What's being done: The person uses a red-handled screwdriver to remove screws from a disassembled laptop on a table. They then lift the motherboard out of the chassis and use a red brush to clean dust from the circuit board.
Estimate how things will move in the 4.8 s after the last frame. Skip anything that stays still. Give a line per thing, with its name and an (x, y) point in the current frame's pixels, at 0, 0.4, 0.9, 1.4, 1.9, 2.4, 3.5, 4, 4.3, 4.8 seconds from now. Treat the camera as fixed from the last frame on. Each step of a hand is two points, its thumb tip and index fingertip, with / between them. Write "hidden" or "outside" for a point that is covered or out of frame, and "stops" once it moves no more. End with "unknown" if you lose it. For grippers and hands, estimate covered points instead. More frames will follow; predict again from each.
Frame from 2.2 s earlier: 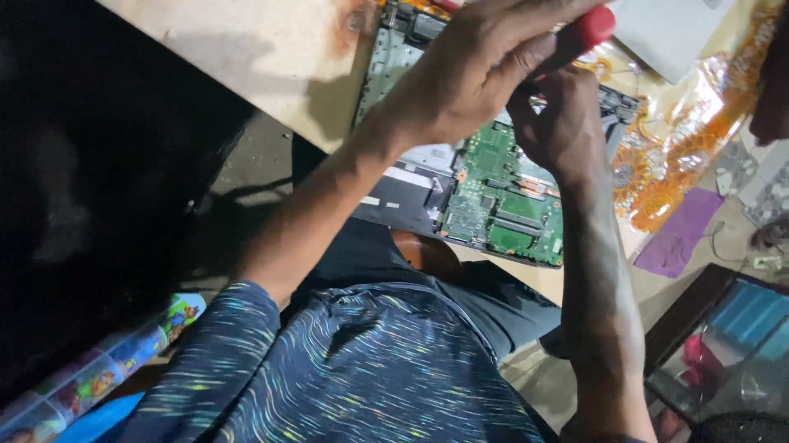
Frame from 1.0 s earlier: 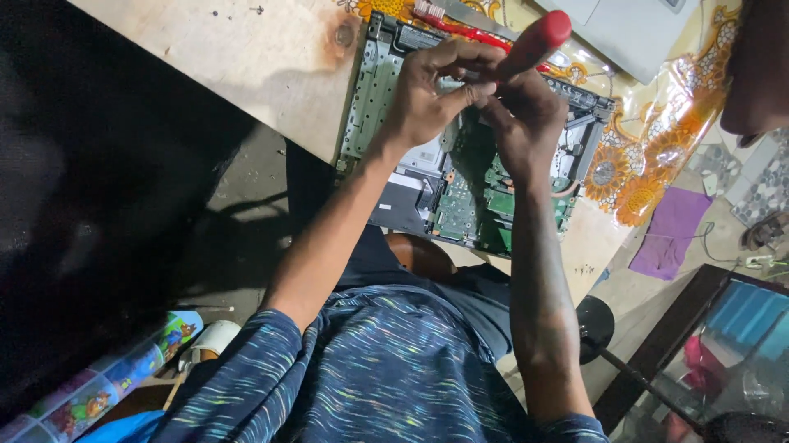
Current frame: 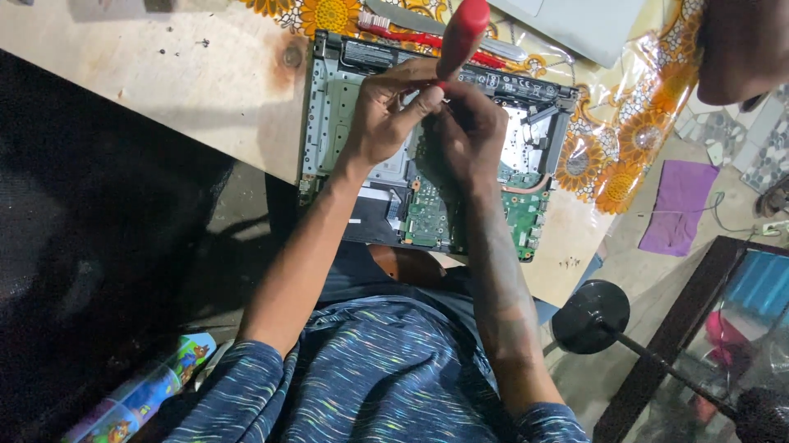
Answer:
red-handled screwdriver: (455, 55) (461, 60) (466, 60) (491, 62) (516, 62) (510, 71) (504, 76) (509, 74) (510, 80) (372, 151)
left hand: (441, 95)/(451, 70) (441, 98)/(446, 76) (442, 99)/(442, 78) (408, 97)/(419, 78) (425, 111)/(425, 98) (329, 107)/(336, 99) (216, 104)/(232, 113) (247, 105)/(233, 125) (259, 140)/(257, 122) (309, 199)/(301, 172)
right hand: (432, 97)/(430, 91) (432, 98)/(432, 92) (434, 98)/(435, 94) (439, 101)/(440, 91) (441, 99)/(447, 83) (442, 98)/(448, 81) (445, 96)/(446, 85) (446, 97)/(447, 86) (448, 99)/(446, 89) (319, 171)/(312, 165)

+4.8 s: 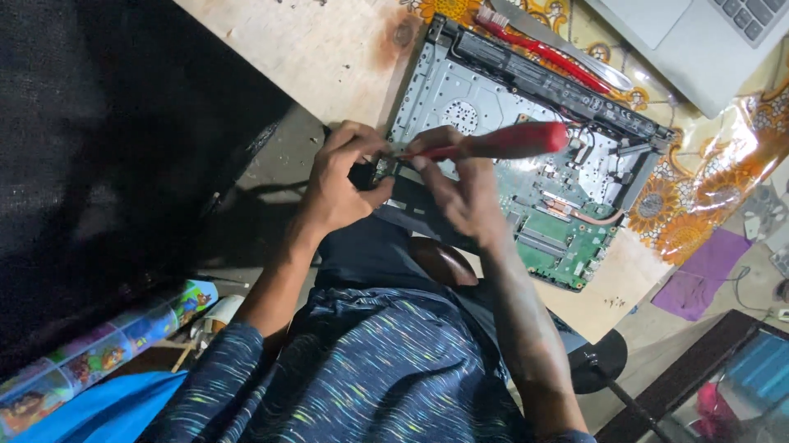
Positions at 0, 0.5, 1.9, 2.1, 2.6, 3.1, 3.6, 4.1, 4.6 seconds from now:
red-handled screwdriver: (478, 146) (459, 133) (404, 131) (430, 137) (404, 148) (410, 154) (409, 165) (401, 122) (394, 89)
left hand: (389, 179)/(391, 150) (383, 179)/(388, 152) (447, 157)/(404, 140) (467, 172)/(438, 139) (436, 178)/(409, 152) (426, 184)/(418, 172) (363, 191)/(345, 163) (366, 184)/(358, 165) (385, 115)/(393, 88)
right hand: (419, 154)/(412, 147) (405, 154)/(398, 151) (412, 169)/(403, 164) (396, 156)/(412, 158) (403, 162)/(409, 163) (410, 175)/(390, 164) (394, 167)/(384, 161) (394, 134)/(382, 125) (390, 120)/(379, 124)

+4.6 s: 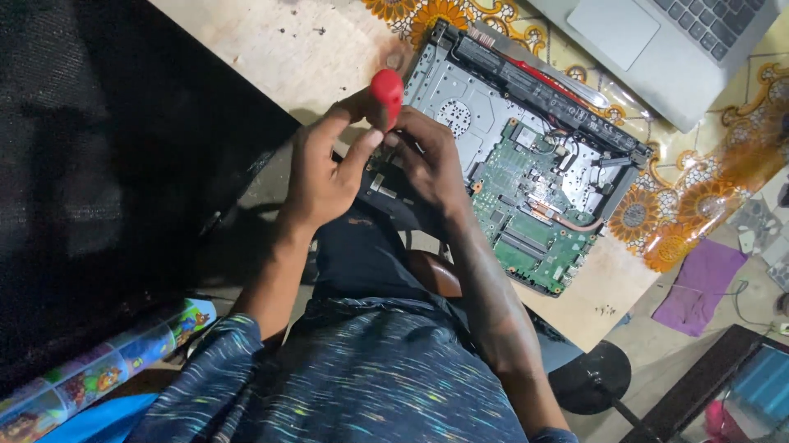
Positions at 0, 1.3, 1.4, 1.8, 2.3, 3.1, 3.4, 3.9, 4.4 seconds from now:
red-handled screwdriver: (386, 103) (423, 90) (419, 94) (441, 101) (480, 86) (443, 98) (437, 101) (410, 114) (415, 104)
left hand: (378, 126)/(385, 102) (371, 145)/(378, 136) (373, 150)/(381, 143) (378, 145)/(384, 147) (384, 145)/(386, 146) (371, 135)/(378, 142) (370, 134)/(378, 141) (374, 134)/(381, 146) (383, 133)/(385, 140)
right hand: (383, 132)/(374, 135) (386, 136)/(384, 133) (385, 136)/(384, 130) (397, 133)/(393, 111) (416, 120)/(418, 93) (401, 131)/(398, 113) (401, 132)/(391, 111) (387, 140)/(380, 128) (391, 135)/(386, 129)

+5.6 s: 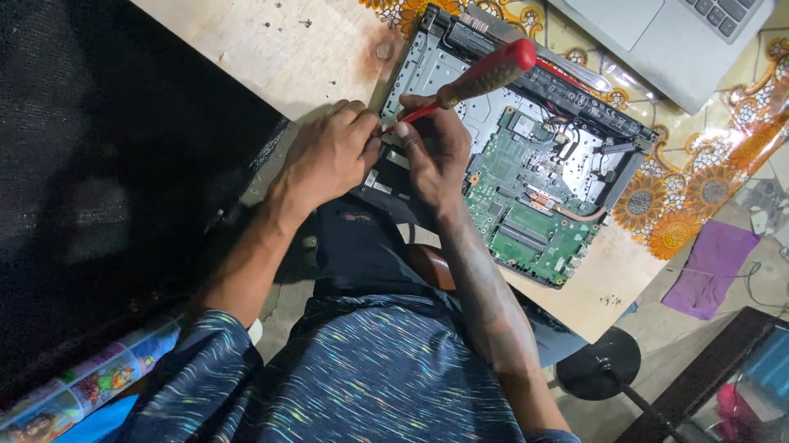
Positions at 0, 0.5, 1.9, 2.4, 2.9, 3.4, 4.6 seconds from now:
red-handled screwdriver: (456, 92) (466, 90) (435, 75) (426, 72) (457, 69) (579, 195) (530, 192)
small green circuit board: (369, 153) (369, 153) (373, 149) (358, 132) (279, 56) (295, 73) (450, 202)
left hand: (379, 133)/(368, 138) (370, 130)/(373, 128) (380, 158)/(386, 132) (362, 139)/(368, 116) (292, 66)/(286, 35) (303, 76)/(306, 58) (451, 209)/(452, 191)
right hand: (403, 123)/(400, 103) (412, 118)/(410, 97) (394, 129)/(397, 118) (394, 127)/(394, 118) (410, 119)/(412, 106) (495, 172)/(507, 168) (544, 230)/(556, 210)

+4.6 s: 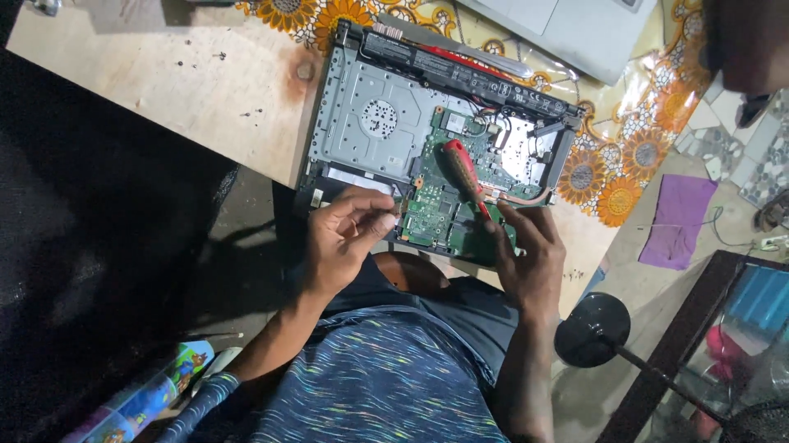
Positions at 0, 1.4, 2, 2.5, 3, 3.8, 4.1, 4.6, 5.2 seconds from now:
red toothbrush: (454, 55) hidden (439, 43) (444, 45) (444, 40) (486, 256) (464, 258) (425, 273) (412, 289)
small green circuit board: (392, 212) (367, 224) (378, 222) (375, 223) (368, 219) (392, 224) (407, 237) (394, 230) (345, 167)
left hand: (393, 219)/(391, 201) (375, 234)/(375, 211) (383, 231)/(384, 212) (384, 231)/(385, 215) (372, 229)/(373, 209) (401, 245)/(392, 208) (409, 261)/(404, 226) (381, 234)/(373, 225) (338, 183)/(332, 185)
right hand: (489, 222)/(496, 201) (446, 45)/(436, 48) (439, 43)/(425, 40) (431, 43)/(427, 36) (442, 26)/(438, 28) (489, 277)/(474, 262) (471, 283)/(461, 268) (443, 294)/(420, 278) (421, 294)/(409, 276)

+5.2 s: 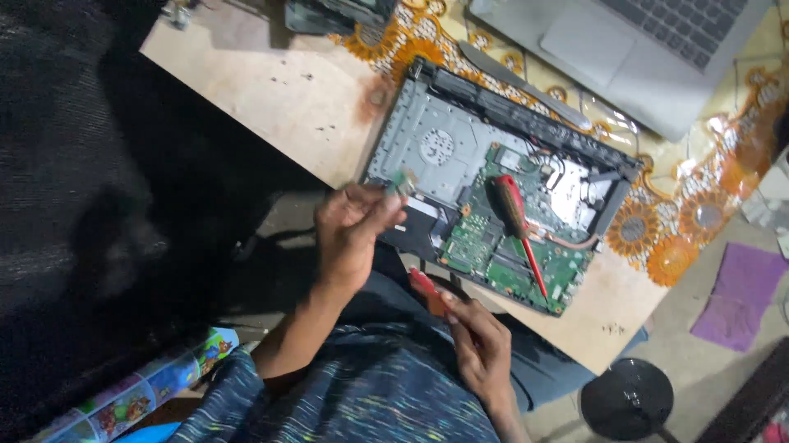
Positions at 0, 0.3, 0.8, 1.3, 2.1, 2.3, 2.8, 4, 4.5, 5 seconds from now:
red-handled screwdriver: (520, 229) (520, 229) (520, 229) (522, 236) (502, 262) (503, 276) (628, 268) (625, 300) (638, 329) (635, 337)
red toothbrush: (446, 308) (448, 316) (560, 313) (637, 254) (612, 256) stops
left hand: (392, 198)/(386, 199) outside (367, 39)/(360, 23) (479, 216)/(521, 210) (462, 251)/(490, 232) (469, 260)/(488, 248) (491, 180)/(501, 151) (492, 180)/(502, 152) (495, 176)/(512, 142) (501, 176)/(519, 150)
right hand: (452, 316)/(443, 297) (457, 328)/(447, 304) (548, 327)/(561, 306) (620, 278)/(639, 265) (610, 312)/(635, 303) (507, 297)/(530, 263) (595, 281)/(604, 283) (599, 309)/(596, 308) (592, 313)/(605, 307) (597, 317)/(608, 312)

